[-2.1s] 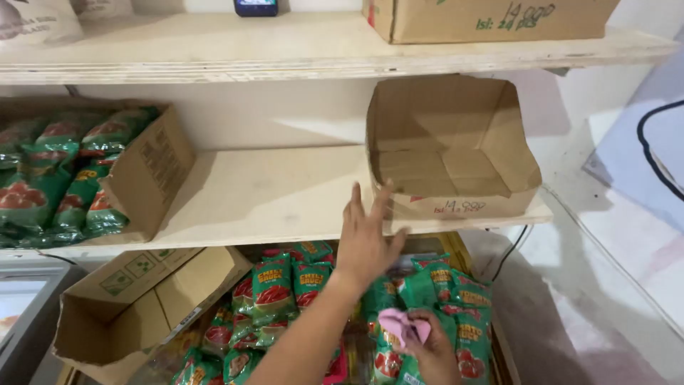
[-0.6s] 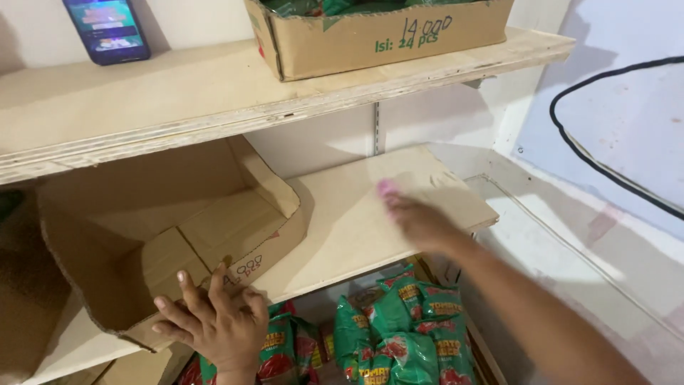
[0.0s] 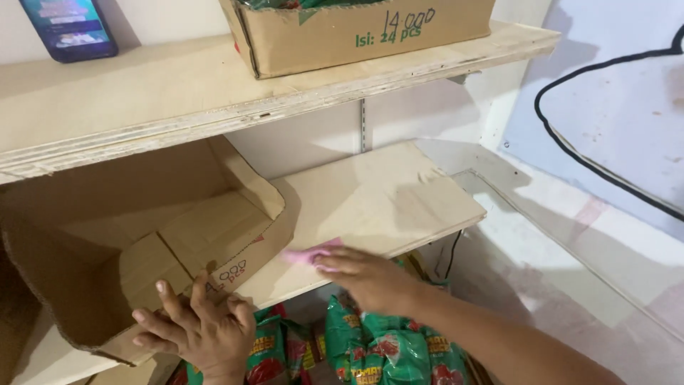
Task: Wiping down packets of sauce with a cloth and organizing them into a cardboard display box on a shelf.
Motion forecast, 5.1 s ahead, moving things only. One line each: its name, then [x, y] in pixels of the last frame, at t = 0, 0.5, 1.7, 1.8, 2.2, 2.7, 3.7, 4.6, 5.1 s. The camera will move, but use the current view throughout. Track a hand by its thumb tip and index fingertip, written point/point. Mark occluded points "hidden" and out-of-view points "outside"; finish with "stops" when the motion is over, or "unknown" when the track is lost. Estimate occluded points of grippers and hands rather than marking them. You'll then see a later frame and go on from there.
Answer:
open cardboard display box: [150, 248] [143, 249] [151, 251] [151, 254] [148, 254] [145, 251] [198, 258] [318, 222] [339, 200]
pink cloth: [313, 253] [486, 164] [306, 202] [341, 176] [388, 136] [405, 142] [410, 215] [346, 346] [275, 357]
left hand: [225, 299]/[198, 281] [220, 296]/[195, 278] [223, 299]/[199, 282] [224, 299]/[198, 281] [223, 300]/[197, 281] [222, 299]/[197, 279] [265, 280]/[247, 300] [328, 327]/[329, 302] [241, 314]/[241, 294]
right hand: [352, 271]/[320, 264] [465, 185]/[459, 160] [332, 224]/[303, 216] [355, 196]/[328, 173] [370, 168]/[373, 143] [411, 161]/[410, 152] [414, 235]/[419, 204] [371, 333]/[376, 276] [362, 269]/[359, 248]

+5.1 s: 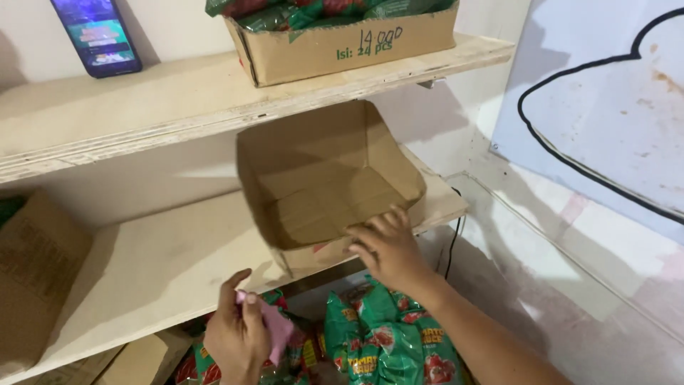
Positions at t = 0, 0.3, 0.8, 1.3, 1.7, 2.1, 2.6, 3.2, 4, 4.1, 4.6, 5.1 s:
open cardboard display box: [329, 187] [357, 174] [358, 164] [369, 161] [364, 165] [363, 180] stops
pink cloth: [271, 325] [280, 316] [284, 319] [282, 316] [285, 315] [282, 305] [364, 372] [367, 369] [366, 354] [356, 352] [353, 316] [336, 321]
green tomato sauce packet: [362, 364] [362, 364] [362, 364] [362, 364] [362, 364] [362, 364] [362, 364] [362, 364] [343, 366] [338, 365] [321, 352] [322, 341]
left hand: [242, 286]/[242, 271] [281, 278]/[260, 261] [279, 277]/[265, 267] [279, 278]/[266, 267] [281, 276]/[267, 266] [283, 298]/[267, 274] [353, 374]/[350, 367] outside/[359, 383] outside/[348, 382] [345, 383]/[336, 373] [321, 372]/[334, 357] [314, 340]/[345, 340]
right hand: [351, 249]/[348, 231] [372, 232]/[371, 215] [375, 223]/[371, 204] [384, 220]/[381, 202] [378, 225]/[377, 208] [365, 268]/[362, 247] outside/[355, 357] [368, 373]/[368, 352] [370, 359]/[366, 346] [362, 356]/[359, 335] [356, 315]/[354, 304] [338, 326]/[342, 320]

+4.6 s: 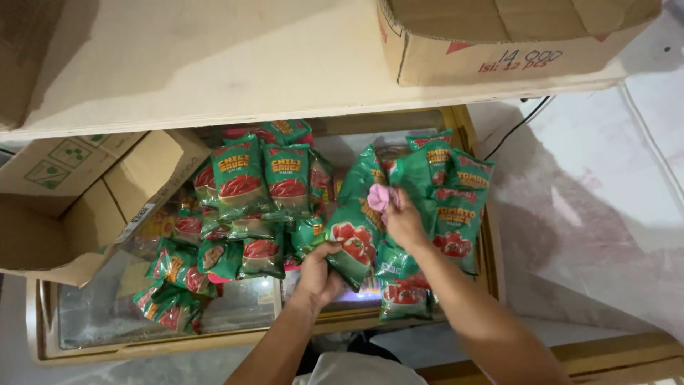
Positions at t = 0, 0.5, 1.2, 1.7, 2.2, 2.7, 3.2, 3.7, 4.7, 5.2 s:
pink cloth: [381, 198] [367, 200] [370, 194] [385, 211] [347, 241] [375, 213] [406, 205] [414, 197] [339, 226] hidden
green tomato sauce packet: [354, 233] [358, 223] [366, 243] [359, 246] [356, 233] [357, 248] [354, 247] [337, 254] [359, 219] [385, 231]
left hand: [339, 244]/[354, 233] [338, 212]/[370, 221] [338, 246]/[375, 239] [330, 241]/[366, 232] [322, 237]/[353, 222] [331, 242]/[362, 232] [316, 242]/[360, 225] [303, 244]/[334, 231] [326, 223]/[355, 213] [365, 232]/[357, 187]
right hand: [385, 198]/[385, 185] [368, 207]/[373, 200] [378, 210]/[375, 172] [394, 212]/[384, 188] [348, 264]/[336, 251] [374, 244]/[368, 217] [405, 215]/[405, 187] [423, 197]/[413, 176] [354, 262]/[341, 247] [376, 213]/[384, 196]

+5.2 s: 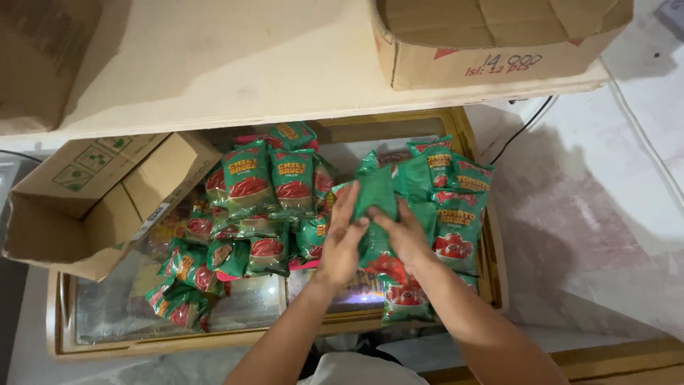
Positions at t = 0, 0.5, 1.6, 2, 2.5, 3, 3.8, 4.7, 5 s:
pink cloth: hidden hidden [398, 223] [400, 211] [399, 216] [426, 222] [343, 225] [392, 178] [343, 235]
green tomato sauce packet: [376, 217] [361, 234] [361, 231] [356, 230] [352, 232] [358, 234] [362, 260] [367, 250] [358, 260]
left hand: [361, 225]/[355, 185] [345, 224]/[363, 222] [347, 223]/[365, 220] [342, 220]/[359, 219] [342, 216]/[356, 218] [327, 205]/[356, 213] [349, 227]/[364, 224] [356, 213]/[368, 220] [350, 217]/[354, 219]
right hand: [374, 212]/[382, 198] [389, 213]/[385, 206] [394, 208]/[384, 206] [410, 206]/[400, 195] [416, 195]/[410, 196] [466, 198]/[455, 202] [367, 216]/[355, 206] [384, 202]/[377, 196] [366, 247]/[365, 240]

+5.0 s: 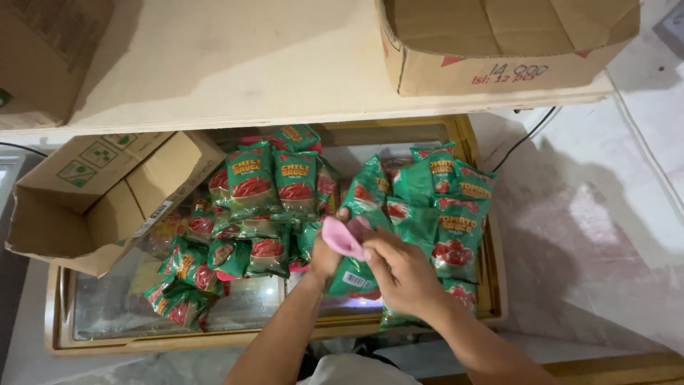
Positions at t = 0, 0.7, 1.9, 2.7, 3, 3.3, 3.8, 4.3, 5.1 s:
pink cloth: [344, 236] [363, 213] [381, 212] [370, 218] [389, 221] [354, 257] [372, 278] hidden hidden
green tomato sauce packet: [358, 262] [362, 252] [357, 267] [351, 239] [352, 231] [338, 217] [333, 222] [355, 239] [374, 237]
left hand: [351, 219]/[355, 220] [343, 219]/[359, 219] [352, 223]/[365, 229] [332, 208]/[350, 214] [325, 204]/[356, 210] [304, 208]/[335, 212] [296, 210]/[340, 200] [336, 211]/[358, 215] [362, 208]/[346, 187]
right hand: [367, 249]/[365, 242] [369, 242]/[375, 232] [365, 224]/[368, 189] [351, 253]/[343, 244] [372, 225]/[362, 215] [342, 282]/[337, 254] [361, 270]/[359, 251] [388, 210]/[366, 208] [393, 225]/[373, 224]

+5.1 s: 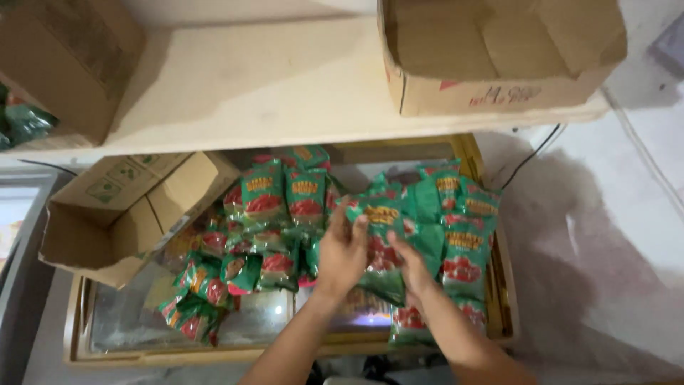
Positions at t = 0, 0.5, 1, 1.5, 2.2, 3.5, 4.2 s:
open cardboard display box: [498, 47] [498, 47] [498, 47] [498, 47] [498, 47] [498, 47] outside
green tomato sauce packet: [376, 246] [384, 251] [457, 126] [503, 36] [510, 23] [499, 51] [498, 53]
left hand: [364, 217]/[349, 198] [377, 224]/[371, 216] [435, 93]/[432, 87] outside outside/[498, 1] [499, 40]/[468, 34] [437, 130]/[426, 109]
right hand: [394, 235]/[376, 235] [398, 240]/[381, 249] [505, 173]/[470, 132] [568, 62]/[533, 48] [554, 44]/[560, 24] [505, 88]/[514, 73] [489, 83]/[517, 52]

